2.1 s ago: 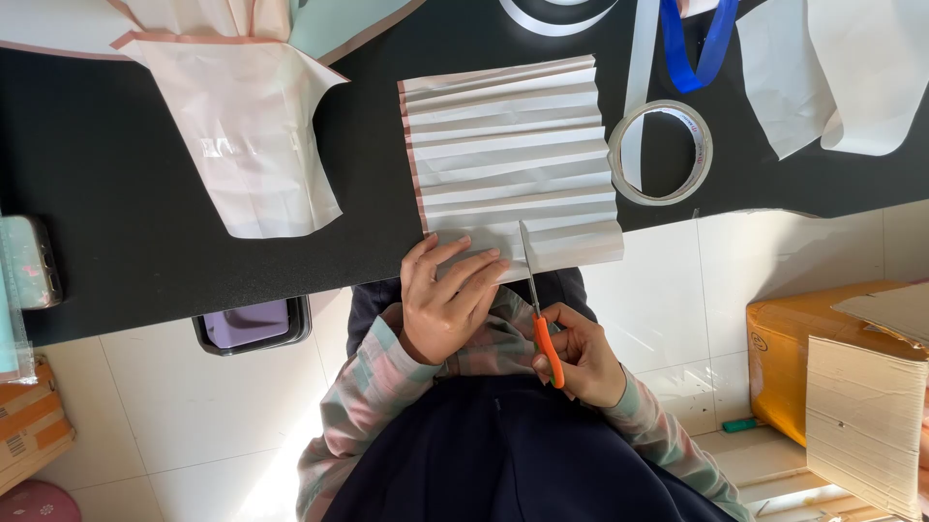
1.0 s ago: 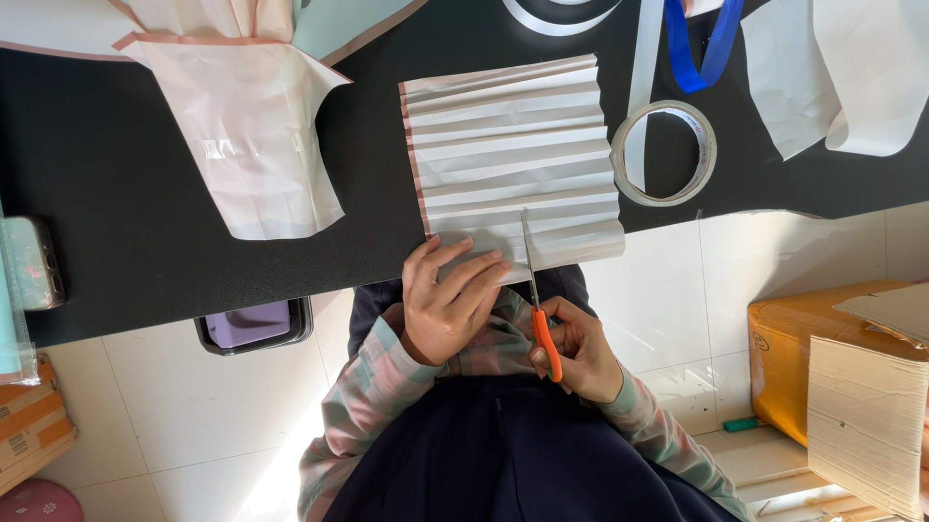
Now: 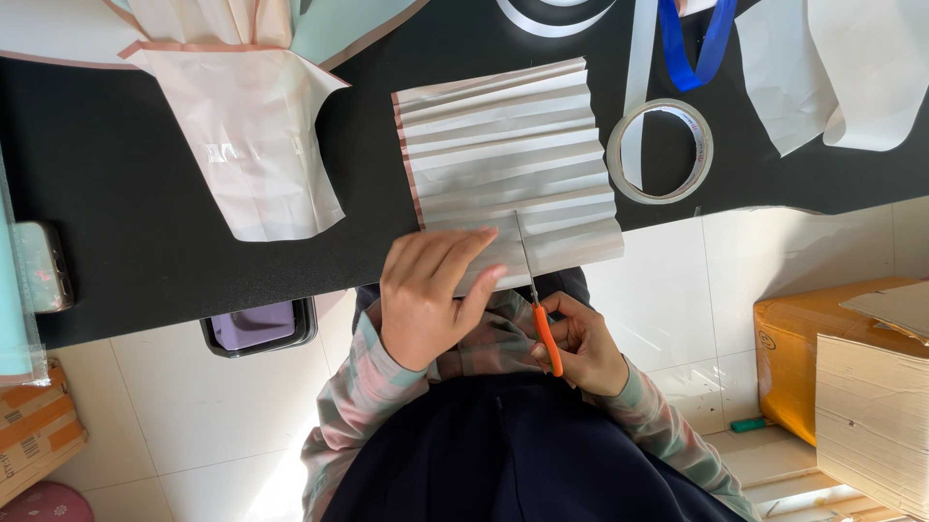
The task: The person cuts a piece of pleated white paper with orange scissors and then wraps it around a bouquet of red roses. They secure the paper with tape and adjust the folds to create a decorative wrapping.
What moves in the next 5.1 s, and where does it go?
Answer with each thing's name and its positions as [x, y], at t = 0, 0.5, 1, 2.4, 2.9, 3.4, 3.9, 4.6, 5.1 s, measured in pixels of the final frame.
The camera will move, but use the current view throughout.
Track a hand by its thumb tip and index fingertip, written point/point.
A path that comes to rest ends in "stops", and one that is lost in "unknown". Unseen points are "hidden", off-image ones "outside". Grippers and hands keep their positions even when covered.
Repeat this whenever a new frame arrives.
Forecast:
orange-handled scissors: [539, 307] [538, 313] [538, 310] [535, 301] [535, 300] [534, 297] [535, 293] [534, 287] [533, 284]
left hand: [502, 267]/[492, 230] [501, 236]/[483, 174] stops
right hand: [531, 349]/[531, 321] [532, 358]/[527, 327] [532, 353]/[529, 325] [529, 346]/[526, 321] [529, 343]/[526, 316] [528, 342]/[526, 317] [528, 338]/[526, 309] [527, 332]/[525, 304] [526, 325]/[525, 299]

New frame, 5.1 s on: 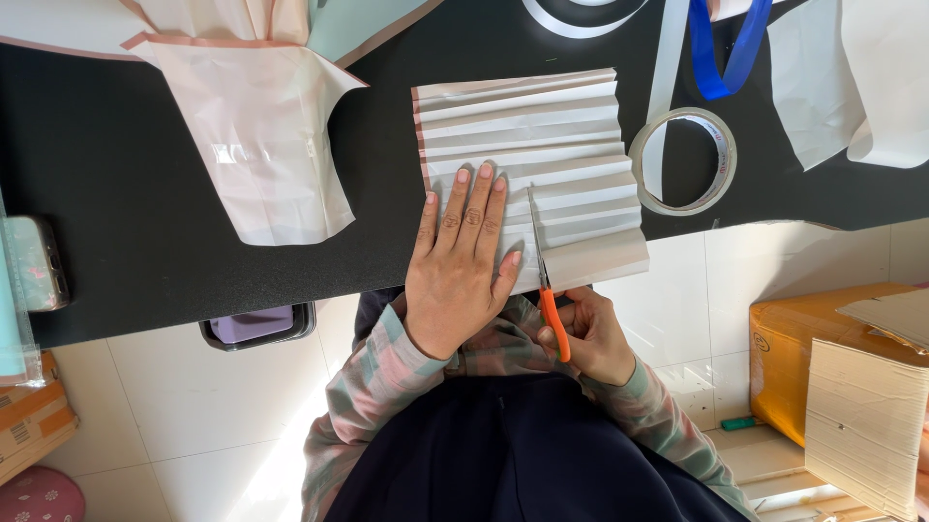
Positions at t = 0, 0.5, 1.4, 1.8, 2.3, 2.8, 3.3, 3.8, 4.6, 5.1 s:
orange-handled scissors: [546, 291] [547, 303] [544, 313] [545, 310] [545, 305] [544, 300] [544, 294] [545, 288] [544, 280] [545, 278]
pleated white paper with pink edge: [524, 181] [524, 195] [518, 199] [517, 198] [518, 197] [519, 197] [517, 197] [518, 199] [519, 202] [521, 206]
left hand: [519, 250]/[503, 182] [522, 265]/[505, 198] [501, 233]/[503, 179] stops
right hand: [538, 333]/[536, 306] [538, 347]/[538, 314] [536, 357]/[535, 323] [539, 356]/[538, 327] [543, 347]/[543, 321] [539, 341]/[537, 333] [538, 335]/[535, 325] [537, 331]/[536, 307] [538, 318]/[535, 299] [539, 316]/[535, 297]

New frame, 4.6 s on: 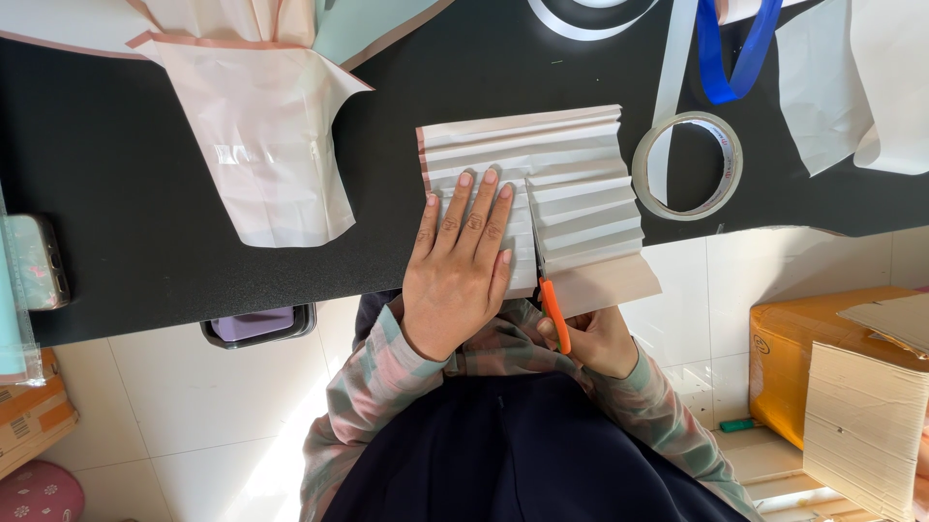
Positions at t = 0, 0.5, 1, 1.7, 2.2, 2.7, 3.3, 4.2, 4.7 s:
orange-handled scissors: [546, 283] [547, 280] [546, 309] [541, 298] [540, 292] [541, 288] [543, 283] [543, 277] [546, 274]
pleated white paper with pink edge: [523, 206] [525, 210] [519, 226] stops
left hand: [508, 248]/[510, 189] [508, 249]/[515, 193] [503, 229]/[496, 174] stops
right hand: [540, 321]/[536, 301] [540, 318]/[537, 300] [537, 352]/[537, 349] [532, 345]/[541, 359] [529, 341]/[539, 354] [532, 334]/[539, 352] [537, 324]/[535, 306] [537, 328]/[534, 307] [534, 327]/[539, 333]

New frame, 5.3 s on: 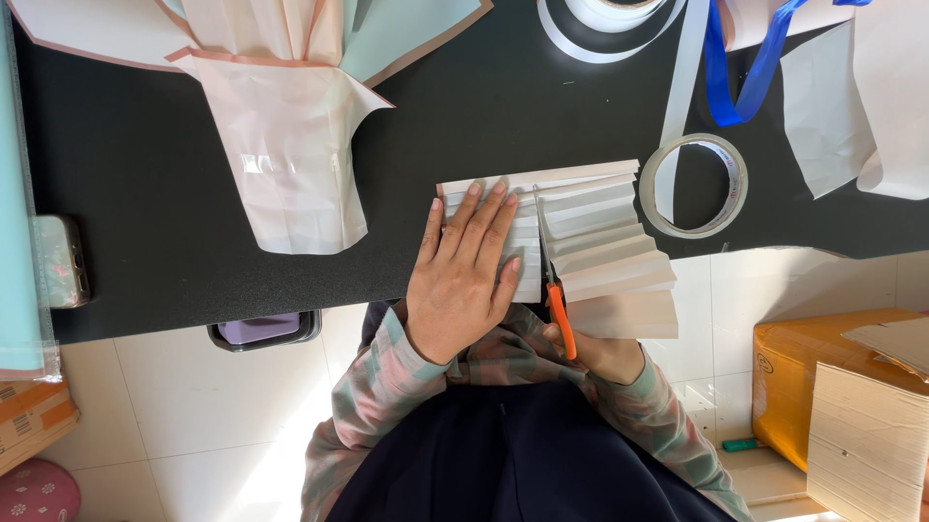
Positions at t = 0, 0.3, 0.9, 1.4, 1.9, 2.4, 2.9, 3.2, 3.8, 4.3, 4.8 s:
pleated white paper with pink edge: [528, 238] [528, 238] [528, 238] [528, 238] [525, 270] [522, 270] stops
left hand: [518, 256]/[514, 198] [517, 257]/[515, 198] [517, 257]/[515, 198] [517, 257]/[516, 200] [513, 286]/[517, 232] stops
right hand: [546, 326]/[545, 318] [549, 325]/[554, 330] [544, 328]/[553, 343] [542, 316]/[549, 323] [538, 341]/[537, 333] [531, 343]/[537, 341] [533, 337]/[535, 321] [534, 342]/[538, 320] [537, 339]/[541, 320] [540, 336]/[543, 315] [537, 327]/[543, 320]

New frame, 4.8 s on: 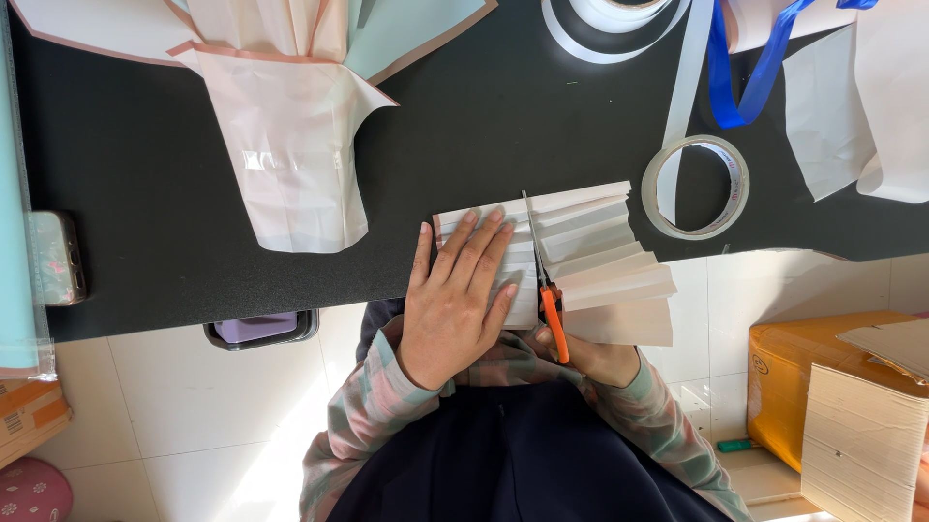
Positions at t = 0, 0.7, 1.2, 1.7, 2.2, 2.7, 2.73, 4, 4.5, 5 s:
orange-handled scissors: [547, 289] [550, 284] [569, 370] [586, 166] [569, 154] hidden hidden [583, 182] stops
pleated white paper with pink edge: [520, 262] [489, 261] [471, 248] [467, 247] [475, 316] [496, 289] [495, 292] outside outside outside
left hand: [516, 281]/[511, 227] [515, 278]/[507, 222] [491, 259]/[477, 218] [503, 295]/[491, 251] [479, 329]/[497, 329] [471, 448]/[393, 411] [463, 437]/[354, 354] outside outside outside
right hand: [537, 326]/[542, 319] [536, 314]/[548, 330] [579, 439]/[571, 386] [605, 223]/[622, 195] [569, 208]/[575, 187] [499, 301]/[493, 289] [495, 300]/[489, 288] outside outside outside

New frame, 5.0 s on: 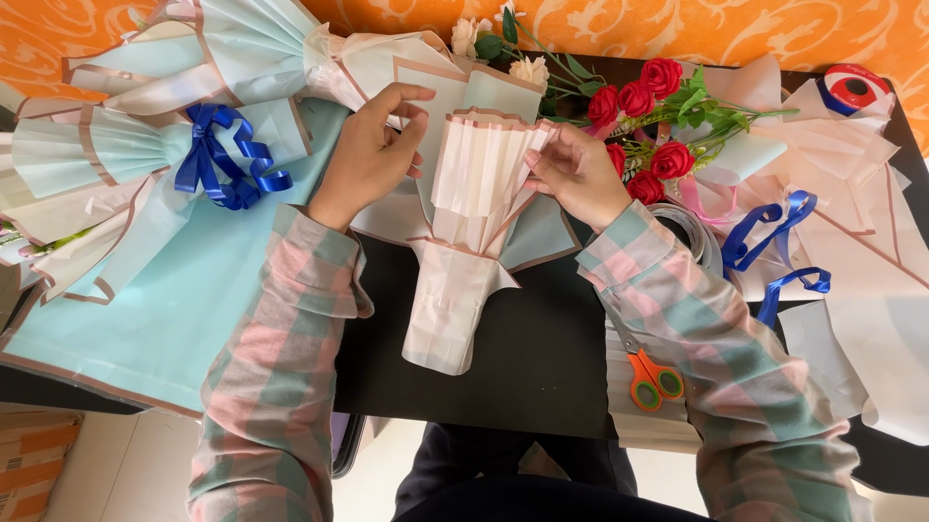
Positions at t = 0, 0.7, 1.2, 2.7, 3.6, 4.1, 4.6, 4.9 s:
pleated white paper with pink edge: [483, 167] [476, 201] [470, 223] [539, 189] [495, 236] [493, 238] [498, 278] [500, 265]
pink and mint paper bouquet wrapper: [463, 241] [459, 250] [456, 259] [444, 187] [434, 192] [436, 198] [460, 201] [469, 201]
left hand: [420, 119]/[435, 100] [446, 161]/[453, 151] [433, 311]/[397, 288] [507, 292]/[446, 244] [499, 289]/[456, 250] [502, 290]/[457, 249] [491, 298]/[463, 265] [489, 306]/[462, 290]
right hand: [528, 156]/[528, 137] [513, 201]/[516, 196] [496, 171]/[499, 166] [476, 212]/[489, 216] [473, 256]/[510, 240] [449, 229]/[477, 238] [587, 197]/[567, 184] [572, 191]/[573, 195]

